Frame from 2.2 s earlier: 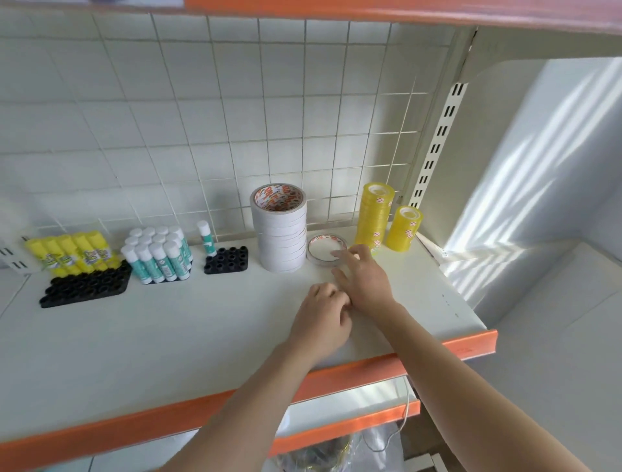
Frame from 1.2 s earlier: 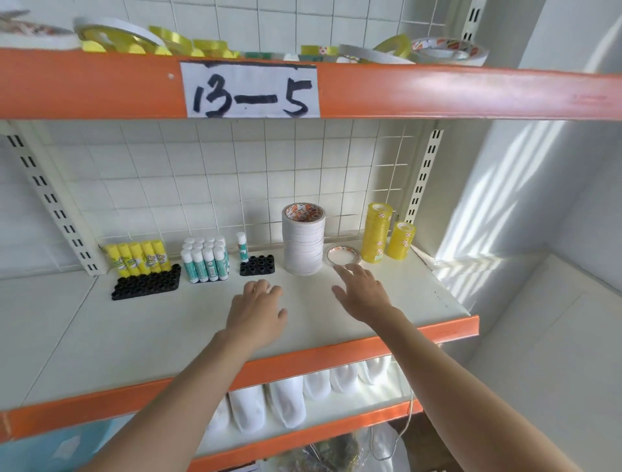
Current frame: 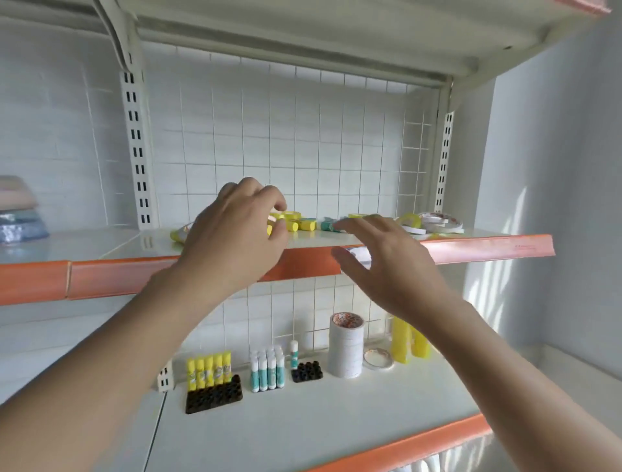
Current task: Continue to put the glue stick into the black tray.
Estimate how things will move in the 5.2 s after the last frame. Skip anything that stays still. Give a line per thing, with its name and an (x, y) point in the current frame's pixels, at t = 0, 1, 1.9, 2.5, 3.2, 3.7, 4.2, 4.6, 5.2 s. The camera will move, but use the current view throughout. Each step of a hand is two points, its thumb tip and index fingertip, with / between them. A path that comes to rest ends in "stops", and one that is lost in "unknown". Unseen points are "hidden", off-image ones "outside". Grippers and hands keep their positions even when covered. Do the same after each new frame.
white tape roll: hidden (229, 237) (353, 257) (397, 360) (411, 368) (390, 349) (380, 349) stops
white tape roll: hidden (216, 218) (292, 235) (342, 358) (369, 392) stops
left hand: (280, 213)/(283, 202) (213, 221)/(214, 224) (293, 266)/(293, 261) (349, 381)/(345, 380) (372, 414)/(374, 409) (352, 404)/(351, 399) (350, 404)/(346, 405) stops
right hand: (332, 248)/(333, 224) (241, 235)/(241, 234) (357, 279)/(363, 278) (399, 377)/(405, 380) (411, 396)/(416, 395) (393, 372)/(397, 370) (380, 363)/(383, 364) (380, 361)/(380, 362) (379, 360)/(379, 360)

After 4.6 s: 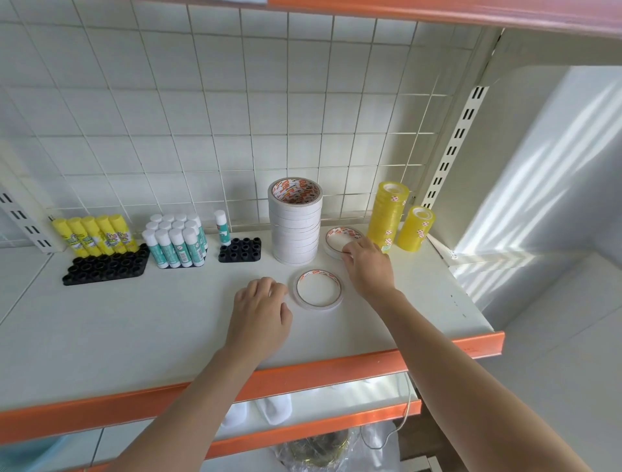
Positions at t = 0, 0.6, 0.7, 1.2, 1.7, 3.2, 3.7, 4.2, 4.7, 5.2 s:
white tape roll: (344, 239) (342, 238) (343, 238) (342, 239) (330, 250) stops
white tape roll: (318, 289) (318, 289) (318, 289) (318, 289) (313, 291) (339, 237) stops
right hand: (345, 252)/(347, 252) (345, 251)/(348, 249) (344, 251)/(348, 251) (342, 255)/(344, 247) (317, 315)/(323, 305) (343, 251)/(350, 252) (341, 249)/(346, 248) stops

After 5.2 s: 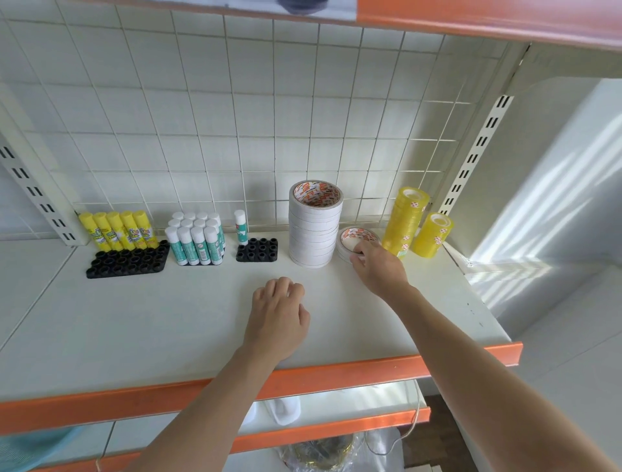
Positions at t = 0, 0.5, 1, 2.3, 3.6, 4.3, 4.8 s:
green and white glue stick: hidden hidden hidden outside outside (114, 338) (246, 298)
green and white glue stick: hidden hidden hidden outside hidden (44, 328) (198, 309)
left hand: (297, 308)/(296, 304) (301, 301)/(299, 284) (275, 260)/(277, 227) outside unknown
right hand: (355, 253)/(358, 253) (353, 265)/(358, 247) (323, 277)/(347, 219) outside unknown

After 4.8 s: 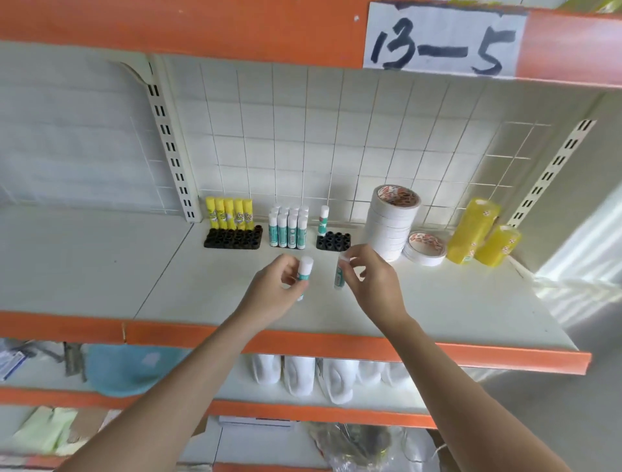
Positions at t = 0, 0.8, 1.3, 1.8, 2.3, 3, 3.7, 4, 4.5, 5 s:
green and white glue stick: (341, 272) (347, 264) (345, 265) (335, 226) stops
green and white glue stick: (303, 275) (322, 266) (323, 269) (323, 269) (323, 269) (323, 269) (320, 270) (323, 269) (343, 228) (339, 225)
left hand: (303, 281)/(302, 274) (323, 273)/(319, 266) (299, 283)/(302, 268) (295, 284)/(298, 279) stops
right hand: (344, 262)/(347, 261) (346, 267)/(352, 253) (346, 268)/(351, 256) (336, 227)/(342, 216) (335, 225)/(338, 214) (346, 218)/(338, 209) (320, 259)/(325, 255) (319, 260)/(328, 254) (347, 223)/(351, 219) (343, 218)/(345, 218)

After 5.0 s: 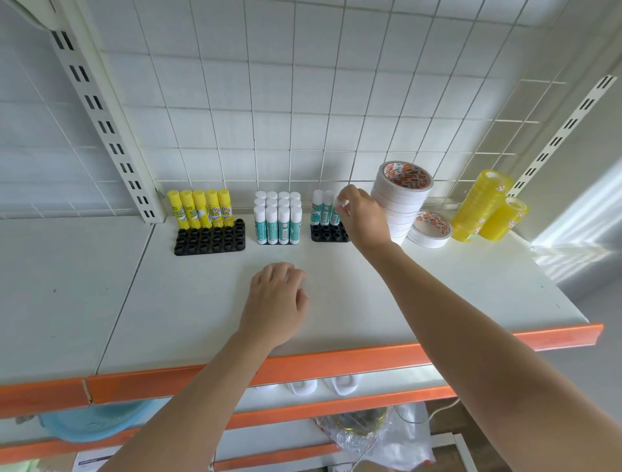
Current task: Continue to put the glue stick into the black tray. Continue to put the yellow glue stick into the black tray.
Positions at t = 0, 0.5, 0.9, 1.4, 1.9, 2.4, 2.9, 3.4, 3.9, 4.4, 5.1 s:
left hand: (297, 291)/(299, 284) (297, 291)/(299, 283) (297, 292)/(299, 285) (298, 292)/(299, 283) (318, 295)/(308, 297) (455, 284)/(418, 288) unknown
right hand: (342, 203)/(344, 202) (352, 209)/(344, 198) (350, 219)/(341, 195) (351, 239)/(344, 211) (369, 255)/(370, 216) (452, 283)/(474, 190) unknown

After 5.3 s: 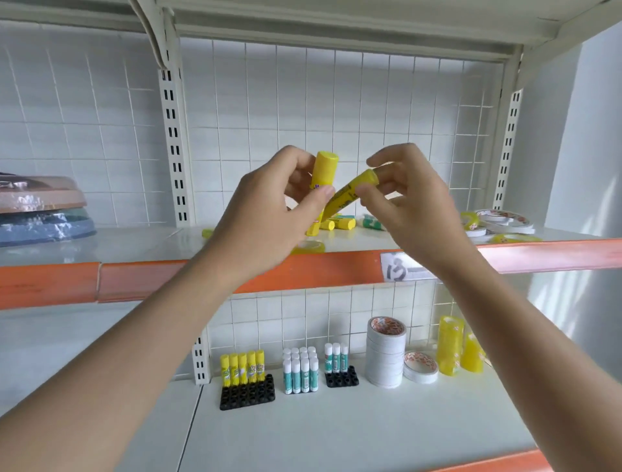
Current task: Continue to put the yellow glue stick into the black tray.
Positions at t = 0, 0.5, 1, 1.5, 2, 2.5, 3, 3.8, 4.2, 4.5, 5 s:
yellow glue stick: (348, 195) (323, 385) (330, 421) (309, 417) (303, 416) (270, 370) (264, 367) (264, 368) (257, 368) (257, 368) hidden
yellow glue stick: (320, 191) (294, 377) (300, 421) (285, 421) (285, 420) (285, 425) (285, 425) (285, 425) (285, 425) (285, 425) (242, 373)
left hand: (331, 182)/(324, 173) (299, 371)/(299, 364) (301, 422)/(299, 410) (288, 419)/(285, 416) (285, 430)/(282, 424) (248, 451)/(244, 445) stops
right hand: (358, 182)/(367, 162) (336, 364)/(337, 352) (333, 414)/(333, 408) (313, 412)/(313, 406) (308, 410)/(307, 399) (280, 365)/(278, 357) (266, 358)/(268, 353) (271, 354)/(271, 351) (280, 372)/(288, 378) (273, 413)/(289, 404) (236, 371)/(239, 364)

